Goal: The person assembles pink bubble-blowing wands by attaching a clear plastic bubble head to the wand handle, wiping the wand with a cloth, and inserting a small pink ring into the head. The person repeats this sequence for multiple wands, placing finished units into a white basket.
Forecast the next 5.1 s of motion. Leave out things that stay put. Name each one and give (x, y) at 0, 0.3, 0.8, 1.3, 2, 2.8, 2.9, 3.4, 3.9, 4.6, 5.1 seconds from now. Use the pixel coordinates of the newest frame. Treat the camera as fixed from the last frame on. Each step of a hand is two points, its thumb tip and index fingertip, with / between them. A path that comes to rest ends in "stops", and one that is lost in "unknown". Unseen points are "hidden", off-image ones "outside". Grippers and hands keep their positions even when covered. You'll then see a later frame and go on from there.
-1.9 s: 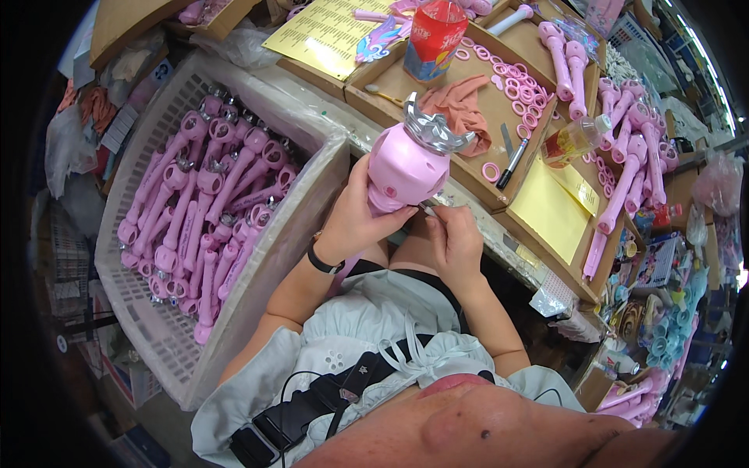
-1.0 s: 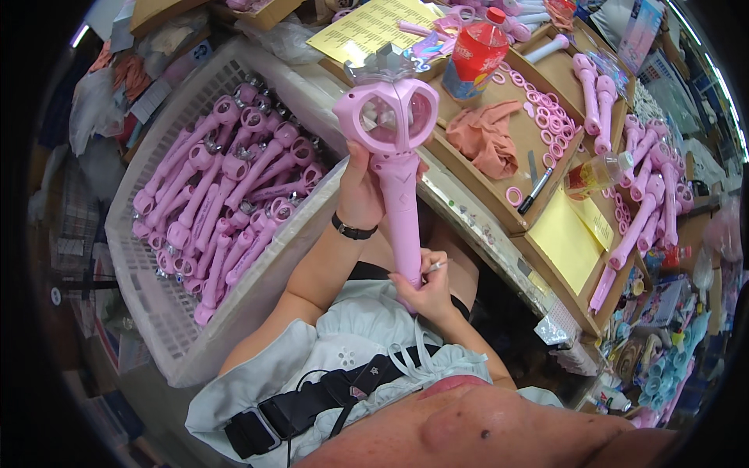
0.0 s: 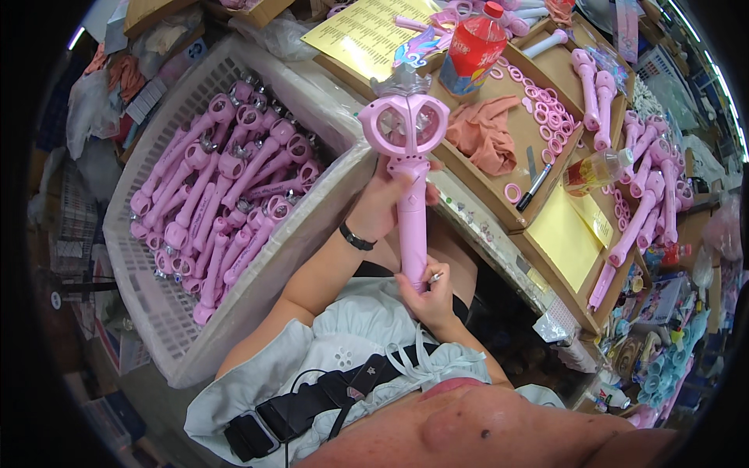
pink wand with silver crown: (410, 183) (411, 187) (398, 179) (402, 176) (410, 184) (417, 186) (413, 184) (414, 192) (413, 200) (412, 211) (315, 189)
thin metal blade tool: (435, 277) (438, 279) (439, 189) (442, 183) (444, 199) (448, 206) (446, 206) (442, 212) (439, 213) (433, 238) (544, 246)
left hand: (410, 179)/(417, 149) (401, 175)/(418, 152) (362, 136)/(406, 136) (415, 165)/(391, 111) (436, 202)/(398, 122) (437, 208)/(402, 132) (437, 208)/(400, 130) (436, 218)/(399, 140) unknown
right hand: (397, 279)/(426, 274) (400, 280)/(427, 276) (445, 203)/(455, 197) (452, 194)/(458, 188) (450, 208)/(452, 205) (450, 214)/(451, 213) (451, 214)/(455, 211) (447, 217)/(447, 217) (441, 222)/(443, 221) (439, 239)/(433, 237) (562, 235)/(566, 227)

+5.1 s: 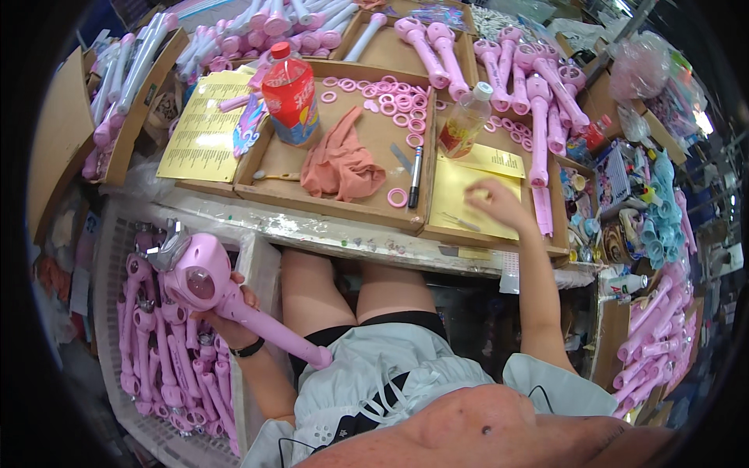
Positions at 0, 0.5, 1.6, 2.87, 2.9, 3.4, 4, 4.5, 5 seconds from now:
pink wand with silver crown: (234, 304) (246, 308) (241, 314) (256, 304) (257, 304) (270, 312) stops
left hand: (191, 316)/(222, 269) (204, 323)/(236, 276) (233, 331)/(244, 293) (252, 313)/(248, 283) (256, 312)/(251, 283) (272, 313)/(268, 288) (271, 311)/(267, 288) unknown
right hand: (472, 197)/(472, 188) (498, 159)/(502, 148) (512, 149)/(511, 151) (485, 179)/(485, 169) (467, 199)/(465, 189) (340, 274)/(336, 266) (329, 274)/(327, 266) stops

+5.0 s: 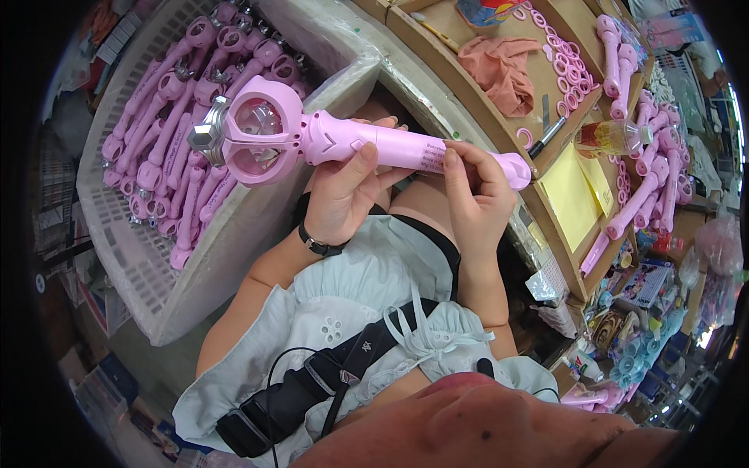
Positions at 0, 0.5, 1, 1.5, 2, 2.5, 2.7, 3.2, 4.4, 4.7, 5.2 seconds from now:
pink wand with silver crown: (351, 142) (353, 142) (354, 144) (355, 144) (355, 145) (355, 146) (352, 145) (369, 100) (418, 57) (407, 75) (408, 94)
clear sticker with black text: (433, 156) (433, 156) (433, 157) (433, 158) (435, 157) (435, 158) (434, 157) (422, 158) (426, 130) (417, 159) (430, 179)
right hand: (448, 155)/(450, 148) (448, 156)/(451, 148) (447, 159)/(452, 149) (447, 160)/(452, 150) (433, 161)/(450, 148) (427, 161)/(450, 146) (432, 164)/(473, 136) (445, 213)/(458, 175) (411, 193)/(435, 171) (400, 208)/(420, 186) (421, 244)/(412, 214)

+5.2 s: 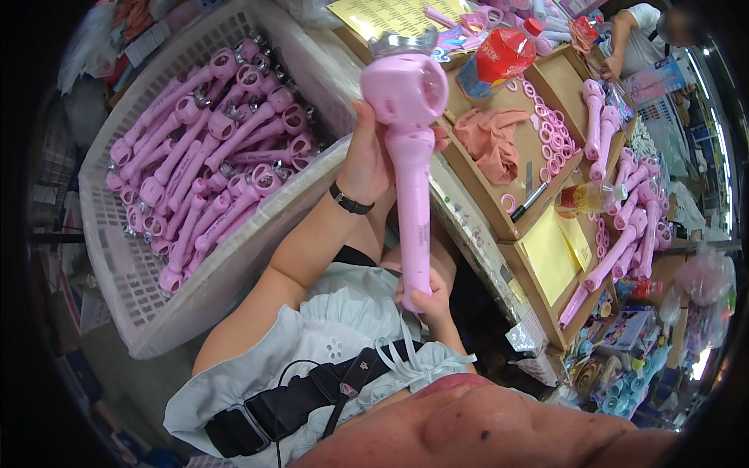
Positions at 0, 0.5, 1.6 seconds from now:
pink wand with silver crown: (410, 161) (423, 173) (631, 125)
left hand: (355, 100)/(415, 90) (384, 103)/(416, 94) (315, 217)/(322, 209)
right hand: (410, 295)/(403, 268) (402, 293)/(409, 265) (614, 115)/(614, 118)

